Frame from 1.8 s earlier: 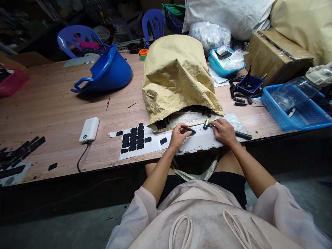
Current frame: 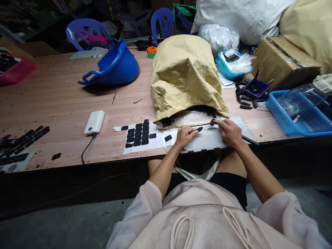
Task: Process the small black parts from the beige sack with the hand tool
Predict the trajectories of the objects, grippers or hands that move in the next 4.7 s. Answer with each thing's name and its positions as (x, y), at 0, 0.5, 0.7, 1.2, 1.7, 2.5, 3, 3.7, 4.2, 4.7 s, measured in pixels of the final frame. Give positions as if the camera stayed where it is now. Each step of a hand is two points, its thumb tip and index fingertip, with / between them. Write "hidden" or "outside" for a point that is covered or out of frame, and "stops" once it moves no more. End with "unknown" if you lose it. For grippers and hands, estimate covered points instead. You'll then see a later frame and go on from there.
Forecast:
small hammer with black handle: (233, 133) (233, 132) (233, 133) (233, 132) (233, 132) (233, 132) (221, 141) (235, 132) stops
left hand: (197, 131)/(198, 132) (197, 131)/(198, 140) (212, 162)/(209, 167) (207, 157)/(207, 157) (175, 116)/(171, 120) (200, 135)/(199, 132) (200, 135)/(199, 132) (200, 132)/(199, 132) (200, 132)/(199, 136) (204, 165)/(206, 160)
right hand: (220, 125)/(215, 122) (219, 126)/(215, 123) (218, 126)/(215, 123) (218, 126)/(215, 123) (218, 126)/(215, 123) (219, 126)/(216, 123) (207, 134)/(201, 130) (221, 125)/(217, 122) stops

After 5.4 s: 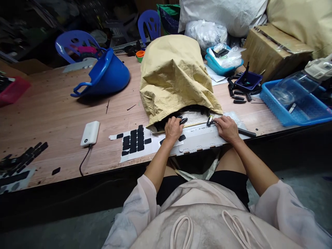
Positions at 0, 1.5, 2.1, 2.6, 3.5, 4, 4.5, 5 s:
small hammer with black handle: (231, 128) (222, 140) (232, 126) (232, 126) (232, 126) (232, 127) (218, 137) (224, 137)
small black plastic part: (182, 122) (195, 135) (195, 134) hidden hidden hidden hidden hidden
small black plastic part: hidden hidden hidden hidden (183, 121) (196, 133) stops
left hand: (182, 125)/(183, 122) (197, 137)/(195, 135) (197, 136)/(195, 134) (203, 162)/(203, 159) (183, 125)/(182, 124) (195, 135)/(194, 133) stops
right hand: (216, 123)/(213, 120) (206, 134)/(200, 130) (217, 122)/(213, 120) (216, 122)/(213, 120) (216, 122)/(213, 120) (216, 122)/(213, 120) (201, 132)/(195, 129) (207, 130)/(202, 127)

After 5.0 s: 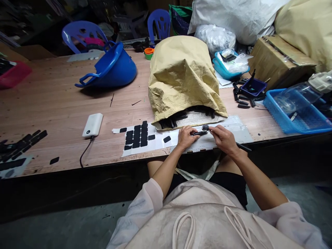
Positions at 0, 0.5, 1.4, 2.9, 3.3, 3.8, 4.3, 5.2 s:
small hammer with black handle: (227, 139) (235, 130) (235, 130) (235, 130) (235, 131) (223, 138) (233, 132) (236, 128)
small black plastic part: hidden hidden hidden (202, 132) (201, 132) (198, 132) (202, 133) (215, 167)
left hand: (198, 136)/(198, 133) (198, 135)/(197, 133) (205, 169)/(207, 164) (201, 135)/(202, 131) (201, 135)/(201, 132) (202, 135)/(200, 133) (201, 135)/(201, 132) (214, 167)/(215, 165)
right hand: (212, 131)/(206, 127) (221, 125)/(217, 124) (220, 126)/(217, 123) (219, 126)/(217, 124) (220, 124)/(217, 121) (207, 132)/(202, 129) (217, 126)/(213, 123) (221, 125)/(218, 123)

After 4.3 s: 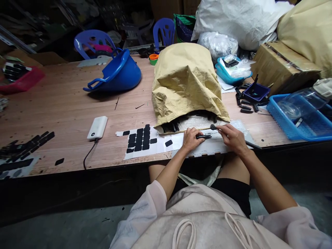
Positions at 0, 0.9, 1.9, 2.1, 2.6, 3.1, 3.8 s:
small black plastic part: (203, 137) (217, 173) hidden hidden hidden hidden hidden
left hand: (203, 139)/(203, 136) (216, 173)/(217, 170) (220, 124)/(219, 124) (204, 118)/(203, 116) (201, 118)/(201, 116) (203, 119)/(202, 118) (201, 138)/(201, 135)

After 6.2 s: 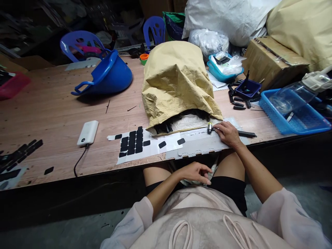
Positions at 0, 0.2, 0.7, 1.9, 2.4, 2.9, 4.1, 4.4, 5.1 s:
small hammer with black handle: (231, 131) (232, 131) (231, 132) (218, 138) (221, 140) (231, 129) stops
left hand: (209, 183)/(212, 172) (197, 142)/(197, 138) (177, 122)/(178, 121) (195, 137)/(195, 135) (195, 138)/(195, 135) (196, 138)/(195, 135) (215, 175)/(217, 167) (187, 124)/(187, 120) (186, 125)/(187, 122)
right hand: (215, 129)/(212, 127) (215, 129)/(212, 127) (215, 129)/(212, 127) (203, 134)/(196, 128) (206, 135)/(200, 131) (215, 127)/(212, 125) stops

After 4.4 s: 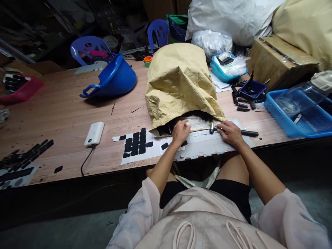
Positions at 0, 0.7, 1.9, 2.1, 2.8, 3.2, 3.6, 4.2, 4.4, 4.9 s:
small hammer with black handle: (233, 130) (234, 130) (221, 137) (218, 140) (230, 131) stops
small black plastic part: hidden (189, 123) (195, 135) (193, 135) (196, 135) (196, 135) (202, 143) hidden hidden hidden
left hand: (190, 126)/(189, 122) (188, 127)/(189, 124) (196, 138)/(195, 135) (196, 137)/(195, 134) (195, 138)/(195, 135) (195, 138)/(194, 135) (202, 147)/(201, 145) unknown
right hand: (217, 128)/(215, 127) (217, 129)/(215, 127) (205, 133)/(199, 129) (202, 135)/(196, 132) (214, 128)/(210, 126) stops

